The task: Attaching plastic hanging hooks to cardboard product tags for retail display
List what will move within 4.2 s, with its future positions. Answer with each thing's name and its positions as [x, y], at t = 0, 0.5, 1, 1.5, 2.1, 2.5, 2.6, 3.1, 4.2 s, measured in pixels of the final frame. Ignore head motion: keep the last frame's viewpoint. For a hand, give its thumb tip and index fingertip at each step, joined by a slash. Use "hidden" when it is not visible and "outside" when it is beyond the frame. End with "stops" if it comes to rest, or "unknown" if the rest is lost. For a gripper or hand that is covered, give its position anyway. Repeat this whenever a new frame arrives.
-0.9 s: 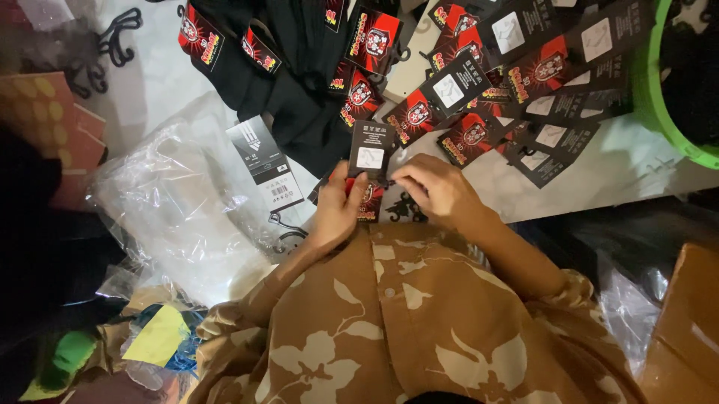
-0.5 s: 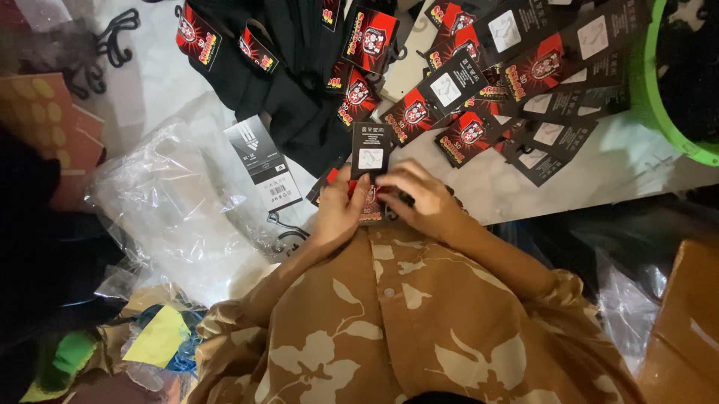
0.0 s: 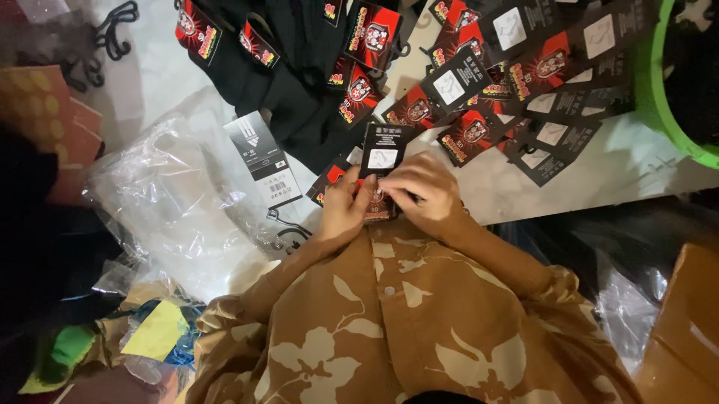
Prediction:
red and black cardboard tag: [381, 172] [386, 179] [438, 118] [438, 118] [438, 118] [438, 118] [438, 118] [438, 118] hidden
red and black cardboard tag: [340, 174] [340, 174] [349, 169] [348, 170] [360, 153] [381, 167] [386, 153] [470, 95] [470, 95]
red and black cardboard tag: hidden hidden hidden hidden hidden [358, 140] [358, 140] [362, 144] [365, 169]
small black plastic hook: hidden hidden hidden [387, 171] [365, 169] hidden hidden hidden hidden
left hand: [370, 181]/[375, 182] [388, 191]/[388, 171] [358, 194]/[336, 166] [342, 175]/[335, 175] [353, 176]/[353, 183] [365, 191]/[377, 170] [366, 180]/[377, 160] [366, 180]/[341, 141] [359, 195]/[357, 198]
right hand: [389, 183]/[380, 180] [385, 179]/[382, 181] [407, 153]/[410, 150] [390, 176]/[383, 169] [379, 168]/[370, 165] [378, 173]/[368, 174] [393, 159]/[386, 154] [402, 191]/[403, 190] [384, 183]/[380, 172]

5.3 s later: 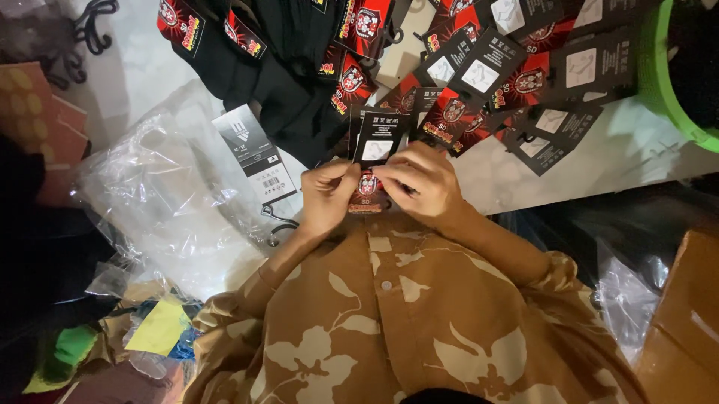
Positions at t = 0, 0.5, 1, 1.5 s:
red and black cardboard tag: [374, 163] [376, 173] [473, 76] [473, 76]
red and black cardboard tag: hidden hidden [338, 146] [368, 161]
left hand: [356, 166]/[357, 191] [361, 165]/[364, 189] [337, 164]/[313, 116] [360, 167]/[364, 170]
right hand: [381, 168]/[374, 169] [384, 176]/[375, 181] [398, 174]/[377, 169] [375, 172]/[371, 161]

